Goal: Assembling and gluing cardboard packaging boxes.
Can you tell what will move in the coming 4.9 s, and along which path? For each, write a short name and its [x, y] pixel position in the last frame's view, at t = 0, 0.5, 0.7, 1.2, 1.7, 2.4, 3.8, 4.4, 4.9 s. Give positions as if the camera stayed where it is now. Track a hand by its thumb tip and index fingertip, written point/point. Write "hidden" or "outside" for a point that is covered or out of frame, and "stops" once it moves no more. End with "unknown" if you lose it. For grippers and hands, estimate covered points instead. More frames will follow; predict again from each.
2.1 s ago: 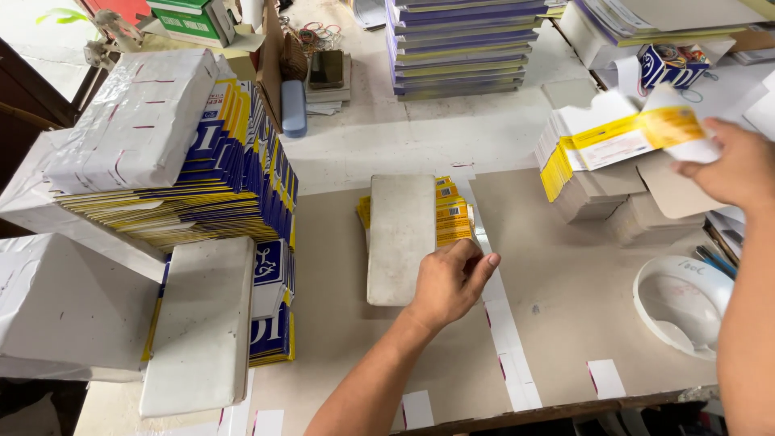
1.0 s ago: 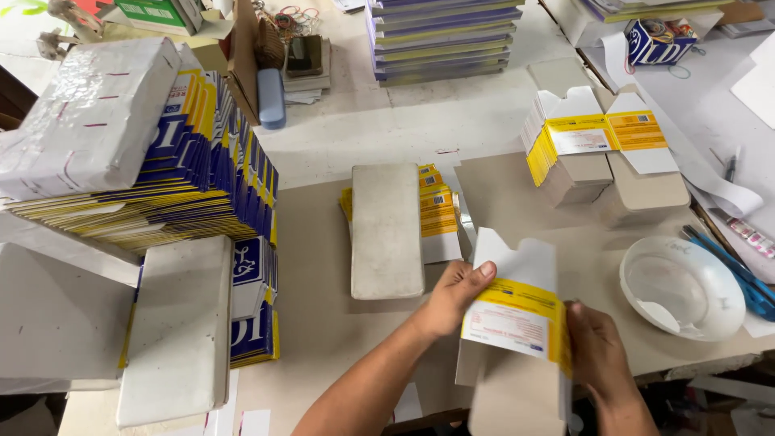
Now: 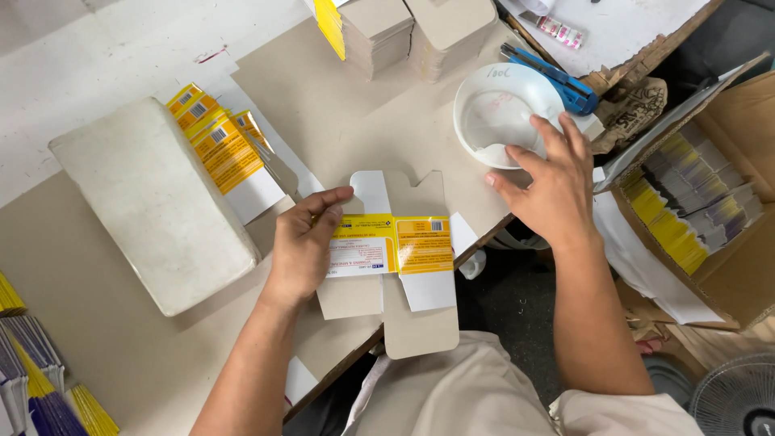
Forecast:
yellow and white carton: [392, 248] [391, 243] [393, 244] [395, 242] [386, 232] [388, 248] [229, 157] stops
yellow and white carton: [406, 10] [406, 10] [406, 10] [406, 10] [406, 10] [406, 10] [406, 10] outside [356, 235]
left hand: [336, 207]/[350, 195] [339, 205]/[351, 191] [340, 206]/[352, 192] [339, 210]/[352, 185] [326, 206]/[323, 157] [325, 217]/[342, 168] [224, 190]/[62, 174] [301, 200]/[204, 153] [298, 196]/[314, 207]
right hand: [492, 179]/[512, 150] [453, 204]/[441, 177] [448, 204]/[436, 184] [453, 206]/[437, 182] [398, 211]/[379, 187] [417, 200]/[418, 168] [267, 94]/[285, 25] outside [439, 237]/[427, 143]

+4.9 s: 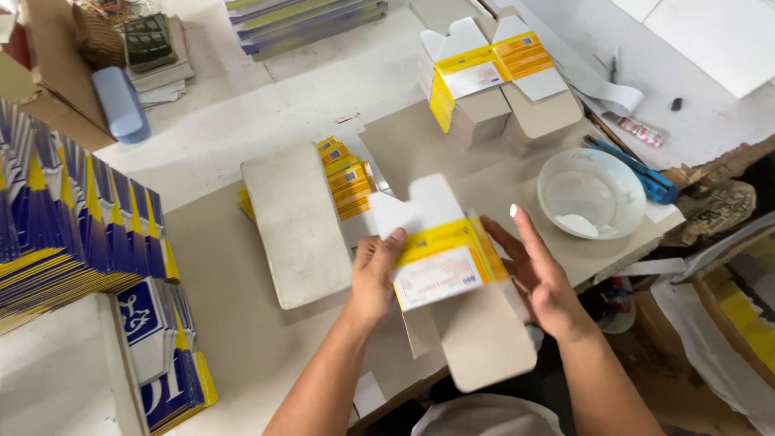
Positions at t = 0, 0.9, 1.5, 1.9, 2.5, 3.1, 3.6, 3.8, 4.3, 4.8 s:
yellow and white carton: [448, 272] [469, 278] [466, 281] [468, 280] [473, 271] [461, 287] [461, 258] [442, 224] [342, 184] [358, 197]
left hand: [398, 235]/[405, 248] [425, 251]/[431, 228] [421, 246]/[432, 242] [423, 247]/[435, 237] [414, 245]/[419, 212] [412, 253]/[423, 214] [415, 231]/[416, 208] [361, 216]/[298, 182] [339, 217]/[250, 181] [372, 213]/[312, 177]
right hand: [522, 285]/[518, 208] [572, 248]/[590, 222] [507, 255]/[502, 229] [520, 252]/[511, 229] [505, 234]/[518, 200] [493, 244]/[499, 216] [501, 225]/[522, 177] [473, 198]/[497, 139] [357, 175]/[385, 125] [520, 94]/[559, 20]

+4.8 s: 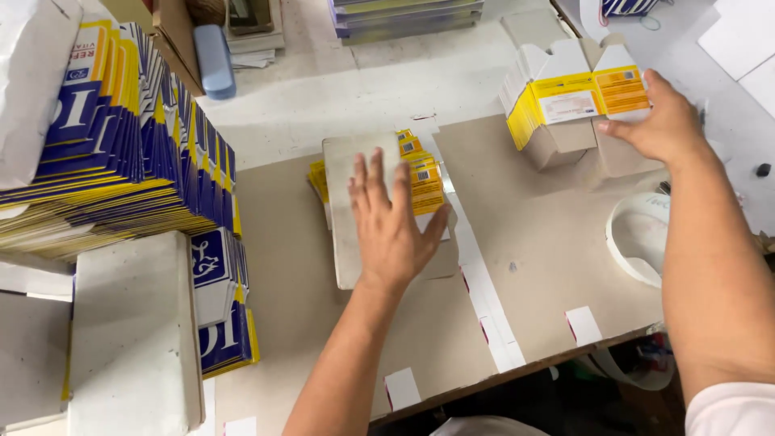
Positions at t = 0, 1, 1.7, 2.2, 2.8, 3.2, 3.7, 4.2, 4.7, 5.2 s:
yellow and white carton: [596, 97] [518, 300] [495, 260] [526, 277] [529, 298] [520, 312] [519, 306] [520, 307] [505, 298] [524, 293]
yellow and white carton: hidden [602, 120] [588, 94] [607, 128] stops
left hand: [442, 210]/[397, 163] [484, 244]/[491, 262] [455, 226]/[463, 229] [487, 257]/[493, 240] [488, 266]/[488, 238] [483, 258]/[493, 255] [478, 260]/[490, 254] [479, 262]/[489, 253] [474, 260]/[486, 233] [480, 241]/[477, 221]
right hand: [602, 129]/[661, 65] [563, 281]/[568, 241] [595, 141]/[597, 73] [581, 269]/[631, 222] [567, 293]/[599, 253] [622, 290]/[649, 271] [620, 287]/[629, 265] [580, 297]/[573, 276] [518, 284]/[509, 258] [581, 273]/[619, 241]

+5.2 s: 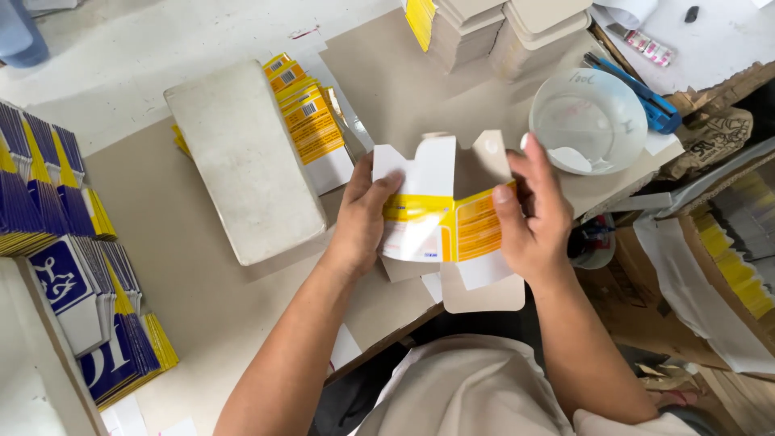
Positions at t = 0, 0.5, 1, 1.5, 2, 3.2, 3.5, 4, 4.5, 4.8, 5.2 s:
off-white rectangular weight block: [246, 161] [246, 161] [231, 165] [248, 157] [250, 172] [250, 165] stops
yellow and white carton: [448, 225] [456, 224] [421, 159] [309, 116] [314, 127] stops
yellow and white carton: [503, 7] [503, 7] [503, 7] [503, 7] outside [465, 223] [466, 238] [458, 236] [457, 236] [459, 236] [448, 236]
left hand: [392, 176]/[388, 151] [383, 197]/[401, 158] [340, 155]/[294, 125] [295, 163]/[177, 113] [319, 158]/[209, 117] [426, 209]/[434, 186] [416, 214]/[419, 159] [406, 195]/[421, 189] [405, 199]/[420, 191] [406, 206]/[417, 156] [394, 203]/[402, 147]
right hand: [503, 188]/[539, 141] [505, 175]/[520, 139] [461, 124]/[495, 64] [318, 96]/[348, 31] outside [543, 201]/[581, 154] [570, 190]/[593, 163] [519, 207]/[517, 179] [510, 203]/[500, 182] [464, 212]/[449, 182] [449, 217]/[429, 184]

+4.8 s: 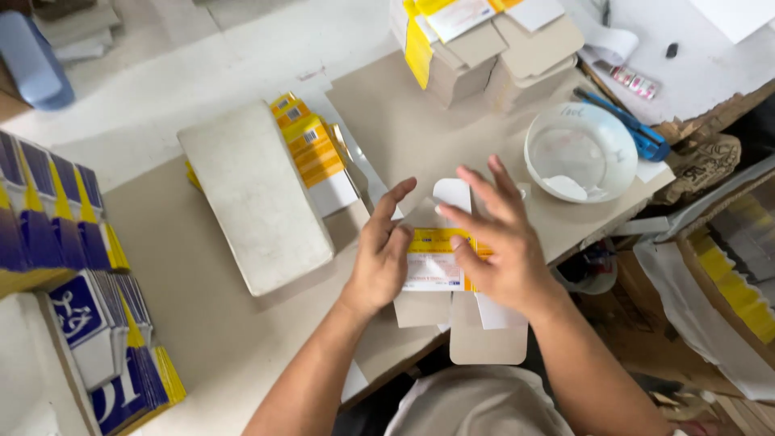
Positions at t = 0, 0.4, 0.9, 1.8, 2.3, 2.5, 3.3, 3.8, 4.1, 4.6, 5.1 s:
yellow and white carton: [455, 260] [445, 258] [445, 249] [465, 248] [447, 224] [393, 162] [323, 160] stops
yellow and white carton: [490, 15] [490, 15] [490, 15] [490, 15] [490, 15] [490, 15] [479, 6] outside [404, 222] [454, 268] [459, 248]
left hand: [404, 233]/[413, 186] [392, 230]/[398, 178] [376, 204]/[366, 162] [395, 241]/[415, 208] [381, 216]/[368, 203] [316, 197]/[206, 161] [321, 192]/[220, 157] [363, 201]/[291, 155] [367, 212]/[364, 196] [397, 219]/[405, 231] [406, 226]/[401, 184]
right hand: [460, 238]/[444, 210] [445, 242]/[425, 212] [495, 198]/[528, 144] [519, 166]/[554, 136] [493, 188]/[539, 107] [433, 130]/[471, 49] [512, 2]/outside [555, 25]/outside [462, 244]/[486, 173] [488, 224]/[485, 189] [562, 210]/[588, 174]

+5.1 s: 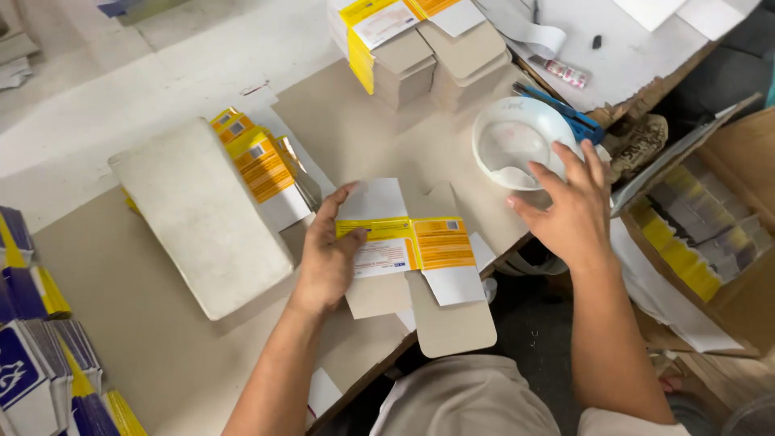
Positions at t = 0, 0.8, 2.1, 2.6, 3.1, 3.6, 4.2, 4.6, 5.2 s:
off-white rectangular weight block: [201, 217] [201, 217] [201, 217] [201, 217] [201, 217] [201, 217] [201, 217] [218, 218] [212, 221]
yellow and white carton: [409, 248] [414, 251] [421, 256] [419, 272] [433, 251] [413, 262] [410, 237] [327, 155] [265, 168]
left hand: [364, 230]/[356, 189] [360, 219]/[372, 209] [362, 212]/[364, 186] [354, 225]/[360, 213] [380, 223]/[355, 228] [350, 225]/[336, 183] [345, 224]/[359, 218] [273, 209]/[144, 180] [276, 214]/[154, 186]
right hand: [515, 199]/[534, 162] [459, 219]/[456, 190] [467, 209]/[496, 160] [471, 225]/[483, 178] [477, 208]/[495, 169] [443, 241]/[482, 187] [462, 204]/[496, 127] [357, 117]/[376, 46] [355, 56]/outside

